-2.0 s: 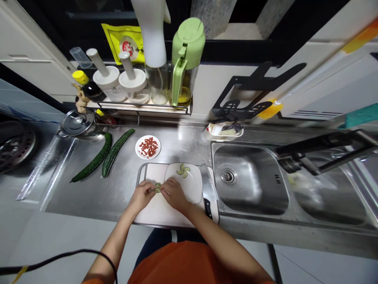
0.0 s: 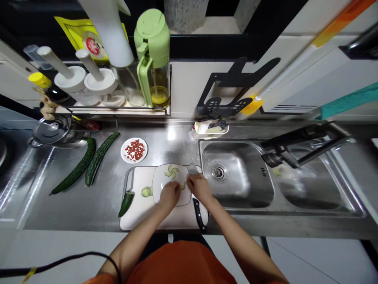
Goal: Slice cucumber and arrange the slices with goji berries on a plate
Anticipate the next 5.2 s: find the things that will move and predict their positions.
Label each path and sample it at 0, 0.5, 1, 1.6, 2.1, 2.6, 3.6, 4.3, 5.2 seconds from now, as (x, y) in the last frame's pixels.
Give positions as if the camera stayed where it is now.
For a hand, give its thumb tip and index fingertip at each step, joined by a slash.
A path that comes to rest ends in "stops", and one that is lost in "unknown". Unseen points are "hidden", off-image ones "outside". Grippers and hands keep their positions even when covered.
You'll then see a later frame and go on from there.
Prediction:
thin cucumber slice: hidden hidden hidden hidden (148, 191) (149, 190) (153, 194) (164, 198) (181, 186)
left hand: (178, 188)/(180, 188) (180, 189)/(184, 186) (180, 194)/(184, 188) (179, 194)/(183, 188) (147, 191)/(149, 188) (147, 192)/(148, 193) (152, 193)/(153, 193) (161, 194)/(161, 191) (177, 182)/(180, 180)
right hand: (190, 181)/(189, 183) (194, 185)/(191, 183) (189, 195)/(186, 185) (187, 195)/(185, 184) (185, 196)/(183, 186) (179, 199)/(176, 190) (157, 196)/(156, 198) (170, 203)/(167, 202) (189, 193)/(185, 191)

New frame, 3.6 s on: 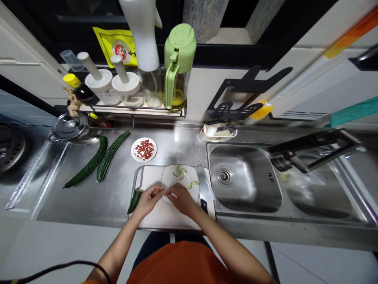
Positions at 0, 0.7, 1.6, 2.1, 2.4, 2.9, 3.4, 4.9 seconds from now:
thin cucumber slice: (164, 192) (174, 197) (190, 186) (190, 185) (191, 185) (191, 185) (189, 181) (189, 181)
left hand: (163, 191)/(163, 191) (172, 193)/(171, 190) (186, 183)/(189, 181) (188, 180)/(191, 180) (189, 180)/(191, 180) (190, 179)/(191, 181) (161, 184)/(163, 178) (152, 189)/(153, 188)
right hand: (168, 194)/(166, 196) (181, 202)/(178, 200) (198, 193)/(194, 191) (198, 191)/(194, 190) (197, 191)/(194, 190) (197, 191)/(194, 190) (197, 193)/(194, 193) (186, 203)/(183, 202)

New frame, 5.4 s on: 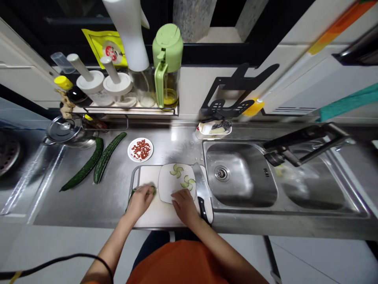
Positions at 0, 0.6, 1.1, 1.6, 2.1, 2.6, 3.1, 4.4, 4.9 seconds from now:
thin cucumber slice: (153, 190) (168, 199) (174, 198) (177, 194) (178, 194) (176, 194) (175, 192) stops
thin cucumber slice: hidden hidden hidden hidden hidden hidden hidden (153, 189) (167, 195)
left hand: (151, 193)/(153, 194) (165, 191)/(168, 196) (172, 194)/(172, 189) (174, 189)/(178, 188) (175, 188)/(179, 187) (171, 198)/(178, 195) (172, 198)/(177, 194) (153, 194)/(153, 194) (167, 194)/(167, 195)
right hand: (175, 200)/(171, 196) (172, 201)/(168, 202) (179, 202)/(175, 201) (181, 200)/(178, 200) (181, 200)/(179, 198) (181, 208)/(176, 201) (181, 207)/(176, 198) (177, 202)/(173, 197) (174, 195)/(172, 196)

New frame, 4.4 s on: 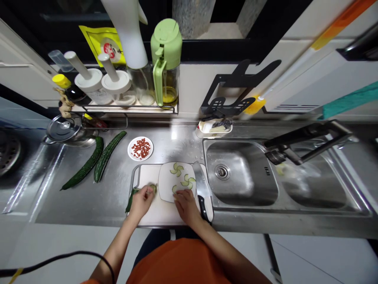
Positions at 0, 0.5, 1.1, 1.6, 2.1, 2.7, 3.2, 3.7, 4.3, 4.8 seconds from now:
thin cucumber slice: (153, 188) (167, 194) (174, 195) (174, 194) (175, 195) (171, 196) stops
thin cucumber slice: hidden hidden hidden hidden hidden hidden (152, 188) (153, 188) (165, 190) (167, 193)
left hand: (153, 193)/(153, 192) (167, 192)/(167, 193) (171, 194)/(171, 190) (170, 193)/(172, 192) (169, 194)/(173, 194) (163, 192)/(165, 189) (150, 191)/(150, 188) (152, 190)/(151, 190) (164, 192)/(162, 191) (165, 188)/(166, 187)
right hand: (178, 201)/(173, 196) (174, 194)/(172, 195) (182, 197)/(178, 197) (181, 189)/(180, 191) (181, 191)/(179, 192) (181, 192)/(180, 193) (181, 196)/(180, 198) (180, 196)/(179, 199) (169, 191)/(167, 190) (169, 193)/(168, 194)

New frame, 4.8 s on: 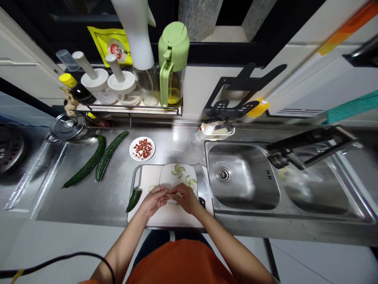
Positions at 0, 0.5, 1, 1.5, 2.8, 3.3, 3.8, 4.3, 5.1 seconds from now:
thin cucumber slice: (168, 194) (165, 183) stops
thin cucumber slice: hidden hidden hidden hidden (153, 189) (153, 189) (155, 192) (163, 195) (167, 198)
left hand: (167, 190)/(167, 188) (163, 183)/(162, 183) (160, 182)/(162, 182) (160, 182)/(162, 179) (150, 191)/(146, 185) (149, 189)/(148, 189) (154, 194)/(155, 195) (160, 192)/(160, 195) (164, 198)/(167, 194)
right hand: (171, 194)/(169, 195) (174, 181)/(173, 183) (171, 178)/(171, 180) (172, 179)/(171, 180) (178, 196)/(176, 197) (175, 203)/(172, 205) (169, 197)/(164, 191) (168, 195)/(166, 197) (171, 202)/(169, 201)

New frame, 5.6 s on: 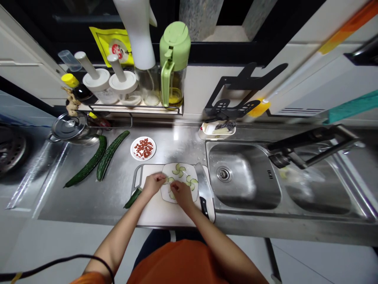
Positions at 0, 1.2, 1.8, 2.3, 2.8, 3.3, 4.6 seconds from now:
small white dish of goji berries: (144, 148) (144, 148) (143, 148) (143, 149) (146, 169) stops
left hand: (166, 179)/(166, 179) (165, 176)/(168, 176) (136, 156)/(133, 155) (136, 155)/(135, 156) (137, 174)/(136, 175) (135, 174)/(134, 172) (136, 174)/(137, 173)
right hand: (174, 187)/(171, 188) (172, 183)/(170, 185) (174, 186)/(172, 188) (178, 192)/(175, 193) (175, 194)/(173, 196) (174, 193)/(172, 196) (175, 195)/(174, 198)

